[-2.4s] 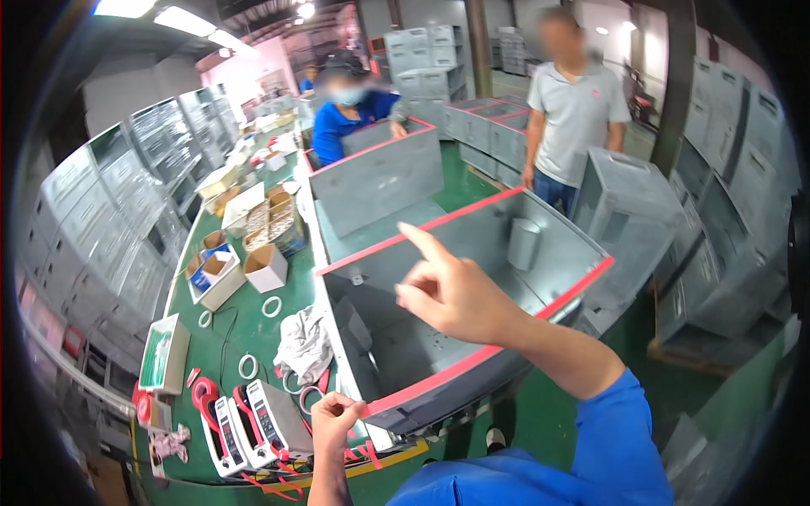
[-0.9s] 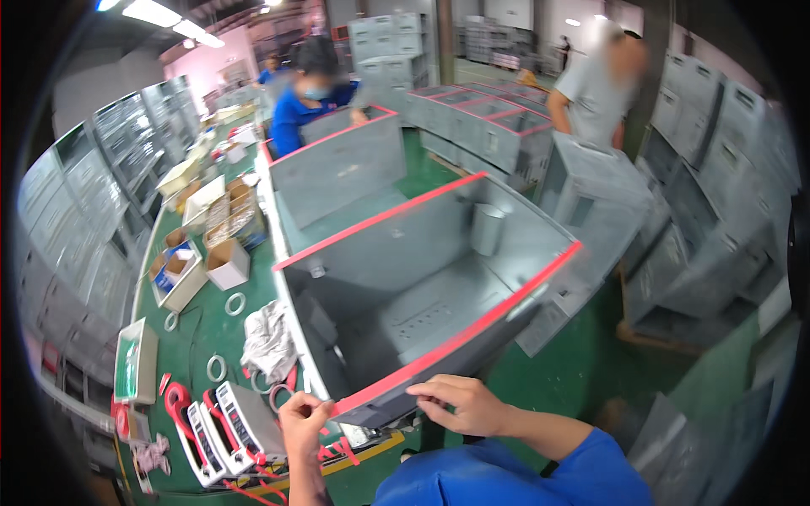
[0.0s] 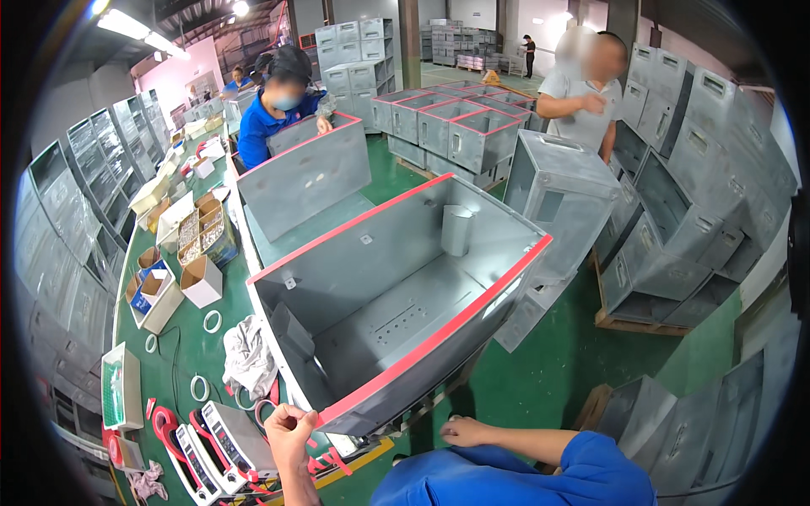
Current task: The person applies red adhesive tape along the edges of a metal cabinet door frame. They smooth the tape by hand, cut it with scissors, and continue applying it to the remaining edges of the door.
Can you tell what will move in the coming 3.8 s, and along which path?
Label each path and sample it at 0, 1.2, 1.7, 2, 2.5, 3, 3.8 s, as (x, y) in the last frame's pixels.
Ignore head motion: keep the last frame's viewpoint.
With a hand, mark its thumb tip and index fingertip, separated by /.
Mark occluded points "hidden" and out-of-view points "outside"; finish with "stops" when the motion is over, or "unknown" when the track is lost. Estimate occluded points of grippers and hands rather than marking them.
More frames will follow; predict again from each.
red adhesive tape strip: (449, 329) (454, 331) (457, 335) (455, 342) (430, 371) (428, 363) (435, 357)
left hand: (314, 414)/(303, 421) (328, 413)/(321, 422) (327, 411)/(320, 421) (327, 415)/(318, 422) stops
right hand: (442, 441)/(439, 434) (537, 312)/(550, 261) (620, 241)/(650, 202) (443, 333)/(433, 308) (423, 352)/(408, 343) (422, 366)/(407, 354) (425, 369)/(405, 355)

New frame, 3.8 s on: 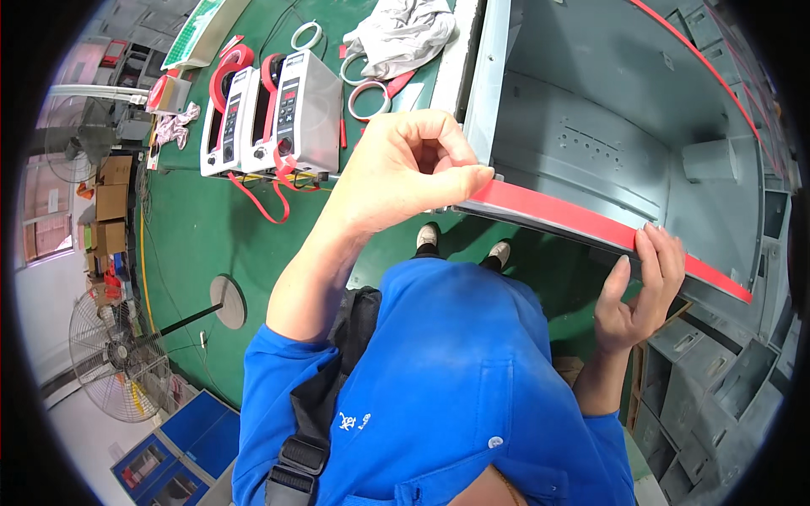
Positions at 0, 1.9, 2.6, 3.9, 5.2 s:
red adhesive tape strip: (607, 231) (720, 249) stops
left hand: (484, 180)/(456, 176) (441, 195)/(445, 144) (453, 163)/(444, 115) (427, 181)/(436, 124) (476, 134)/(496, 113)
right hand: (625, 260)/(641, 230) (601, 257)/(642, 231) (641, 271)/(663, 245) (451, 217)/(459, 172) (746, 297)/(743, 280)

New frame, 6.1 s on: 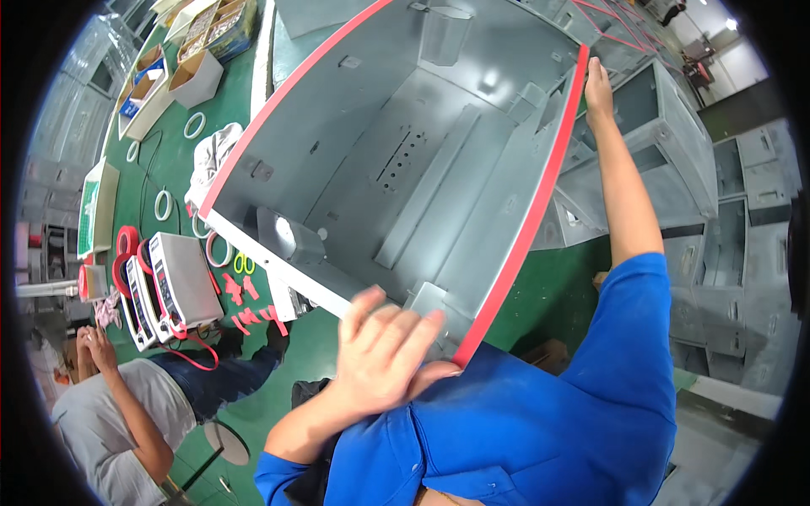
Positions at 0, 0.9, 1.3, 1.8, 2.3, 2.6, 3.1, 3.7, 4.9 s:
left hand: (456, 369)/(425, 309) (406, 325)/(402, 296) (407, 322)/(400, 293) (403, 322)/(399, 293) (399, 321)/(399, 292) (400, 323)/(399, 292) (399, 329)/(396, 296) (438, 336)/(439, 317) (442, 334)/(442, 310)
right hand: (592, 55)/(582, 55) (498, 334)/(516, 313) (478, 358)/(497, 341) (412, 384)/(410, 374) (442, 354)/(442, 357) (433, 357)/(443, 356) (403, 320)/(454, 284) (428, 322)/(470, 276) (427, 318)/(462, 284)

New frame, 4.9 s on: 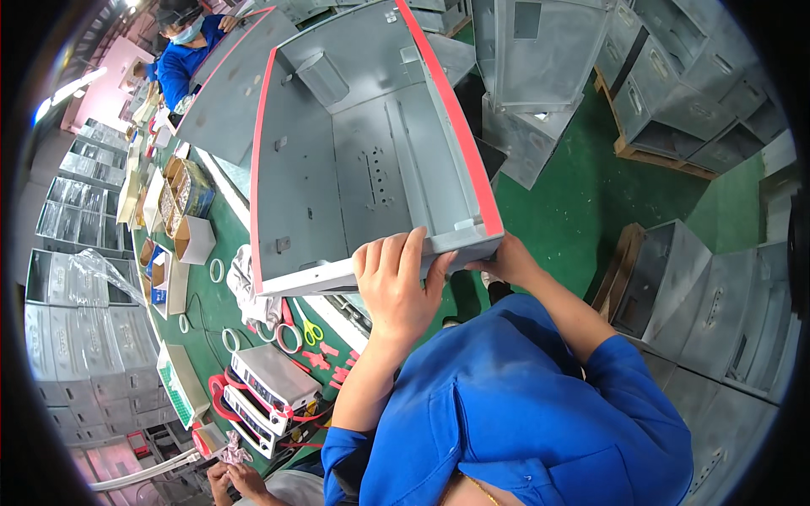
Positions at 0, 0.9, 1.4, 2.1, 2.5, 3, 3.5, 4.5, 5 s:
red adhesive tape strip: (457, 116) (457, 116) (451, 103) (448, 97) (448, 96) (450, 95) (451, 96) (446, 102) (443, 95)
left hand: (447, 253)/(421, 230) (467, 252)/(486, 220) (464, 239)/(485, 213) (461, 241)/(479, 217) (467, 242)/(486, 215) (467, 238)/(482, 207) (468, 240)/(484, 214) (442, 177)/(452, 153) (436, 136)/(441, 109)
right hand: (468, 270)/(476, 225) (466, 270)/(477, 223) (466, 274)/(477, 226) (467, 273)/(479, 225) (467, 273)/(478, 226) (470, 275)/(477, 227) (484, 112)/(454, 85) (475, 93)/(435, 82) (474, 98)/(437, 83)

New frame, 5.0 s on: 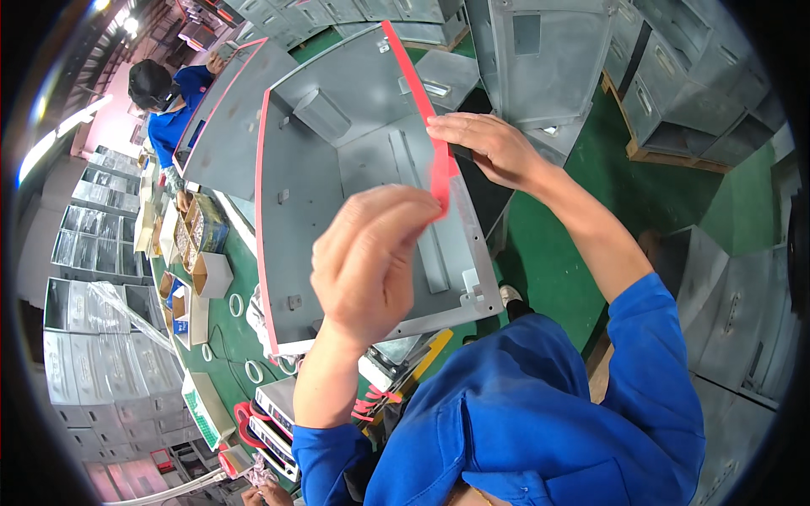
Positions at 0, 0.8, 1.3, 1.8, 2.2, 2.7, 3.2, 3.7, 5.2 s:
left hand: (424, 230)/(424, 209) (467, 302)/(485, 281) (431, 189)/(438, 171) (430, 193)/(439, 176) (430, 192)/(435, 177) (431, 185)/(437, 174) (432, 187)/(436, 176) (432, 182)/(437, 173) (435, 185)/(443, 164)
right hand: (473, 141)/(432, 131) (472, 195)/(447, 181) (469, 184)/(458, 172) (468, 172)/(461, 165) (464, 164)/(461, 161) (462, 154)/(455, 157) (463, 156)/(465, 164) (465, 156)/(467, 161) (455, 131)/(425, 118)

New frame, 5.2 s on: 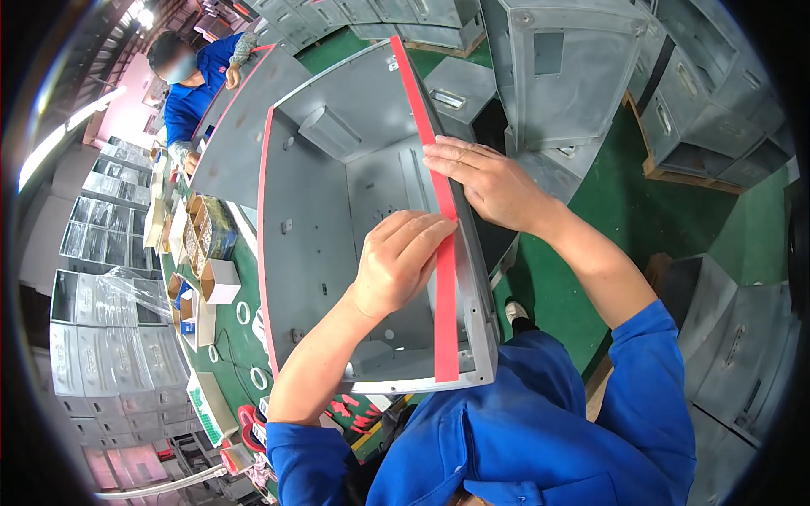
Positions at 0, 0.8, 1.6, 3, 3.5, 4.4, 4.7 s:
left hand: (438, 242)/(447, 224) (426, 212)/(431, 200) (420, 207)/(425, 191) (442, 257)/(456, 237) (422, 233)/(433, 205) (443, 257)/(454, 239) (444, 259)/(456, 239)

